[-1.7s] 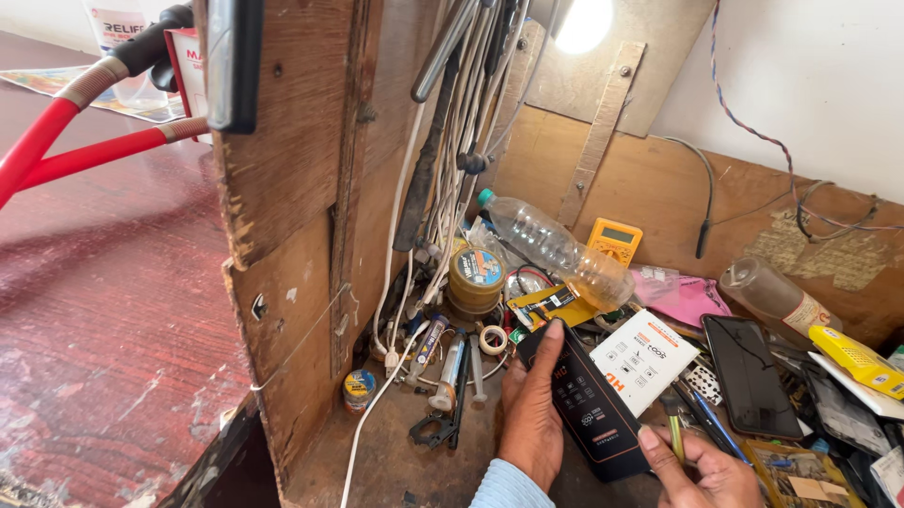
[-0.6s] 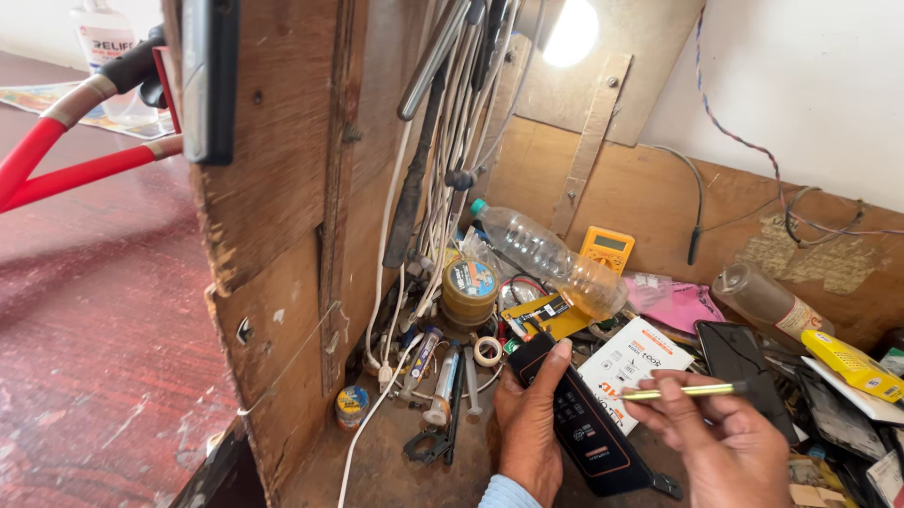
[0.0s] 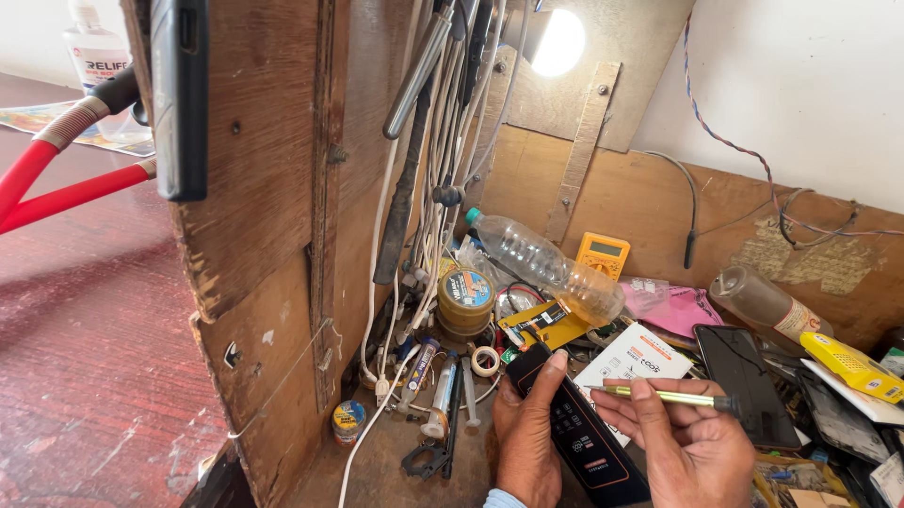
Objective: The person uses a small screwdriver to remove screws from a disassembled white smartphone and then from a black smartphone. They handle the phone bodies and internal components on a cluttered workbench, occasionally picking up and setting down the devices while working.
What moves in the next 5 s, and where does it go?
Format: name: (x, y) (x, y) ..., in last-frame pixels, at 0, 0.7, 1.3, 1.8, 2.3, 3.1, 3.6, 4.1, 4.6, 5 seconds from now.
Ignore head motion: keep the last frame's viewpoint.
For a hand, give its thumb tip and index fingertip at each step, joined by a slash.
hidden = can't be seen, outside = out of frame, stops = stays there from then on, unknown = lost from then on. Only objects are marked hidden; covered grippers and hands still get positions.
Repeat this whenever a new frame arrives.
opened smartphone with black screen: (579, 426) (585, 430) (586, 431) (590, 440) (595, 441) (594, 434) stops
small yellow-green screwdriver: (672, 398) (677, 415) (678, 416) (686, 429) (688, 429) (678, 417) stops
left hand: (558, 359)/(547, 347) (563, 362)/(550, 347) (563, 366)/(551, 353) (567, 374)/(555, 357) (570, 374)/(557, 357) (571, 366)/(559, 354) stops
right hand: (642, 389)/(645, 386) (648, 407)/(652, 398) (646, 406)/(642, 405) (653, 417)/(652, 416) (652, 418)/(643, 417) (649, 410)/(636, 407) (645, 407)/(629, 406) (642, 406)/(630, 406) (642, 407)/(628, 407) (643, 406)/(635, 405)

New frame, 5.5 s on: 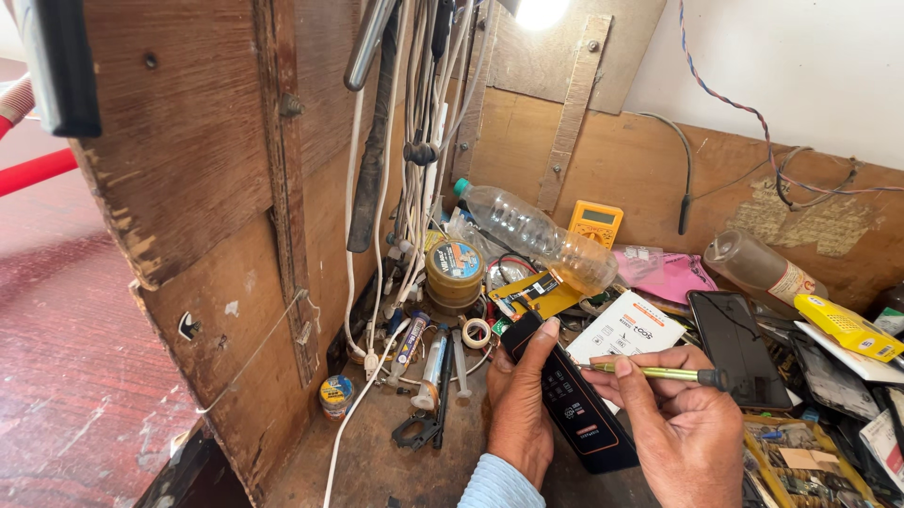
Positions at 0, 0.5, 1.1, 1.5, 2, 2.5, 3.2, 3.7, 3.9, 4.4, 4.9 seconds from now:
opened smartphone with black screen: (571, 395) (570, 396) (571, 396) (572, 396) (575, 397) (569, 397) (591, 432) (703, 415) (761, 431) (770, 457) (684, 443)
small yellow-green screwdriver: (658, 373) (661, 379) (660, 376) (660, 374) (663, 364) (711, 412) (652, 473) (766, 465) (832, 480) outside (765, 504)
white screen protector box: (626, 339) (626, 339) (626, 339) (626, 339) (626, 339) (626, 339) (626, 339) (626, 339) (645, 363) (641, 344) (586, 430)
left hand: (551, 326)/(538, 318) (550, 326)/(540, 319) (550, 326)/(538, 317) (551, 327)/(538, 319) (556, 326)/(537, 318) (535, 332)/(530, 326) (563, 354)/(589, 340) (628, 347)/(619, 344) (651, 407)/(606, 356) (623, 371)/(597, 360) (560, 418)/(537, 408)
right hand: (625, 367)/(611, 367) (629, 369)/(627, 369) (625, 368)/(625, 367) (628, 368)/(627, 367) (635, 358)/(634, 357) (685, 409)/(665, 412) (604, 486)/(611, 494) (725, 470)/(744, 502) (781, 476)/outside (792, 505)/outside (684, 491)/(702, 503)

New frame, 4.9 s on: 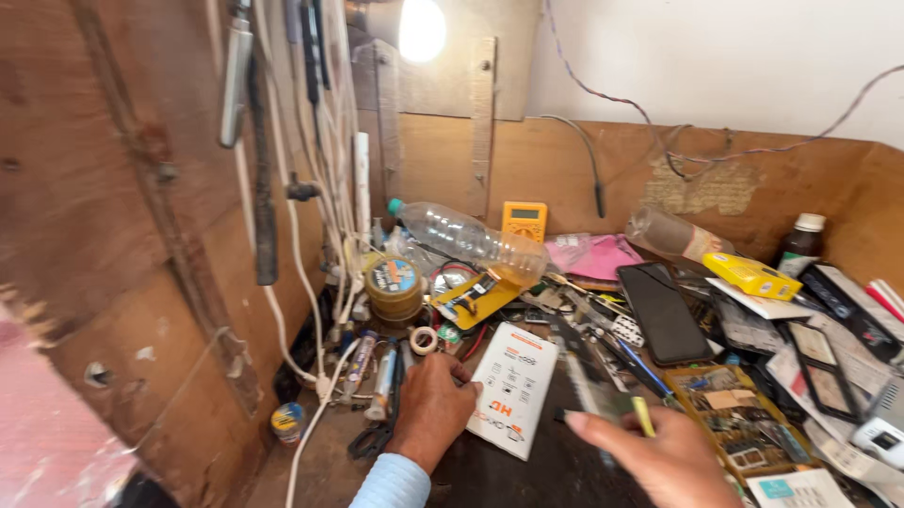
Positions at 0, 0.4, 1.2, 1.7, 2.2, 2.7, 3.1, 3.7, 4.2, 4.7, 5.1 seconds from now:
opened smartphone with black screen: (589, 384) (527, 373) (514, 378) (514, 377) (514, 375) (531, 369) stops
small yellow-green screwdriver: (643, 415) (571, 394) (651, 428) (642, 414) (620, 402) (636, 403) (658, 404) (637, 402) stops
white screen protector box: (508, 389) (504, 387) (504, 387) (504, 387) (503, 382) (520, 374) stops
small black plastic phone cover piece: (562, 416) (562, 416) (562, 416) (562, 416) (573, 405) (589, 405) (592, 387) (586, 385) (588, 401) (551, 398) (547, 399)
left hand: (480, 381)/(462, 377) (508, 369)/(506, 389) (497, 365)/(492, 360) (508, 407)/(479, 347) (514, 439)/(469, 369) (546, 436)/(490, 372) (583, 382)/(546, 364) (588, 383)/(580, 383) (577, 386)/(569, 386) (543, 381)/(536, 376) (544, 388)/(527, 370)
right hand: (578, 417)/(603, 427) (508, 414)/(561, 423) (594, 422)/(633, 429) (616, 421)/(624, 412) (589, 418)/(604, 395) (600, 420)/(627, 410) (615, 413)/(632, 405) (604, 398)/(604, 408) (613, 398)/(612, 415) (612, 412)/(622, 411) (610, 417)/(620, 413)

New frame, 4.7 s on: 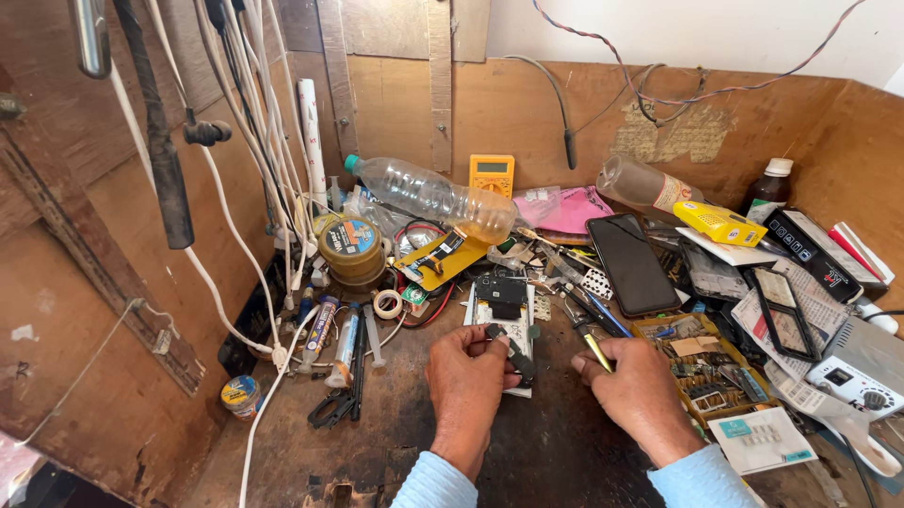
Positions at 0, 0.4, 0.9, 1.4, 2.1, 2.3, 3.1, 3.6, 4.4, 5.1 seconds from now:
small yellow-green screwdriver: (596, 350) (600, 353) (626, 340) (631, 345) (618, 343) (638, 360) stops
small black plastic phone cover piece: (513, 354) (508, 356) (510, 348) (509, 349) (494, 392) hidden hidden hidden (498, 394) (498, 394)
small thin metal piece: hidden hidden hidden hidden hidden (676, 318) (743, 368) (741, 366) hidden hidden
left hand: (503, 337)/(497, 332) (504, 344)/(487, 327) (496, 343)/(481, 318) (492, 349)/(491, 330) (487, 392)/(493, 364) (487, 387)/(488, 355) (529, 364)/(502, 299) (563, 332)/(503, 274) (527, 320)/(474, 287) (522, 322)/(473, 294)
right hand: (576, 364)/(586, 363) (573, 369)/(584, 364) (625, 351)/(632, 339) (625, 355)/(638, 339) (621, 348)/(633, 340) (673, 337)/(678, 330) (757, 373)/(760, 371) (759, 369)/(770, 368) (668, 368)/(673, 368) (568, 352)/(569, 314)

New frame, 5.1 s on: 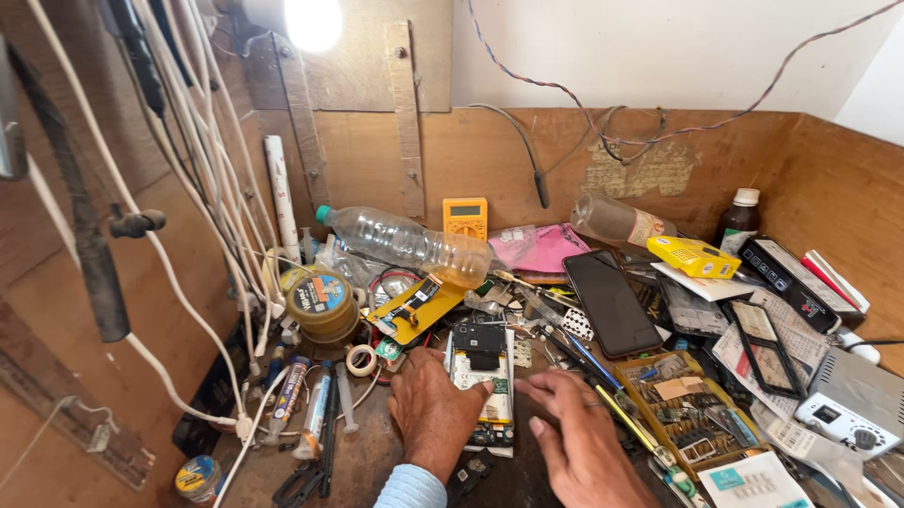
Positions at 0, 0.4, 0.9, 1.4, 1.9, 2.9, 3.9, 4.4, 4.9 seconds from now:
left hand: (490, 388)/(437, 359) (462, 385)/(429, 346) (440, 435)/(456, 345) (427, 439)/(453, 354) (431, 439)/(450, 357) (432, 441)/(447, 365) (481, 387)/(461, 371) (487, 386)/(463, 342) (462, 393)/(456, 346)
right hand: (538, 423)/(537, 379) (523, 417)/(509, 380) (510, 417)/(502, 379) (481, 423)/(487, 410) (481, 411)/(485, 408) (489, 396)/(492, 390) (499, 401)/(506, 392) (502, 385)/(510, 374) (546, 368)/(541, 376)

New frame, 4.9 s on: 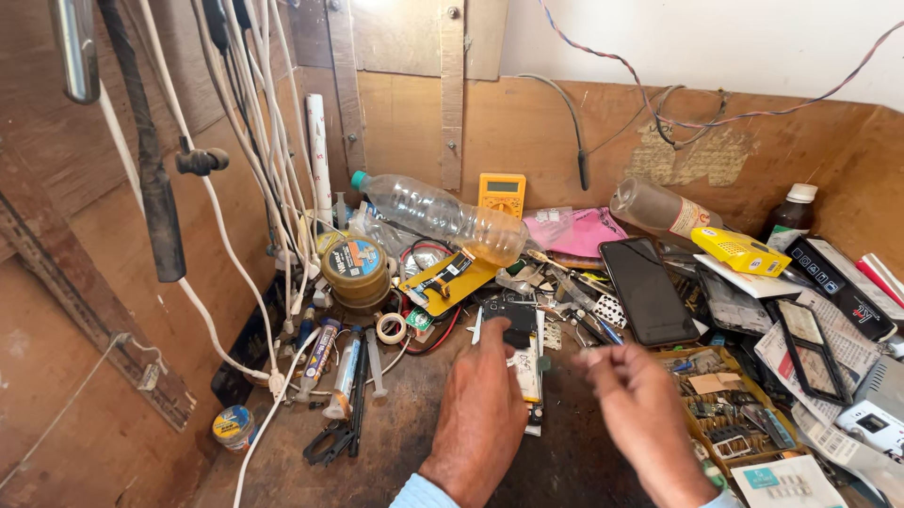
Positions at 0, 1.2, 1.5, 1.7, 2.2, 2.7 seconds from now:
left hand: (507, 371)/(503, 323) (496, 414)/(508, 386) (496, 423)/(507, 393) (495, 424)/(508, 392) (496, 430)/(508, 389) (504, 427)/(510, 395)
right hand: (592, 354)/(584, 362) (542, 372)/(551, 379) (544, 353)/(547, 357) (539, 356)/(546, 360) (521, 356)/(531, 359) (518, 355)/(530, 355)

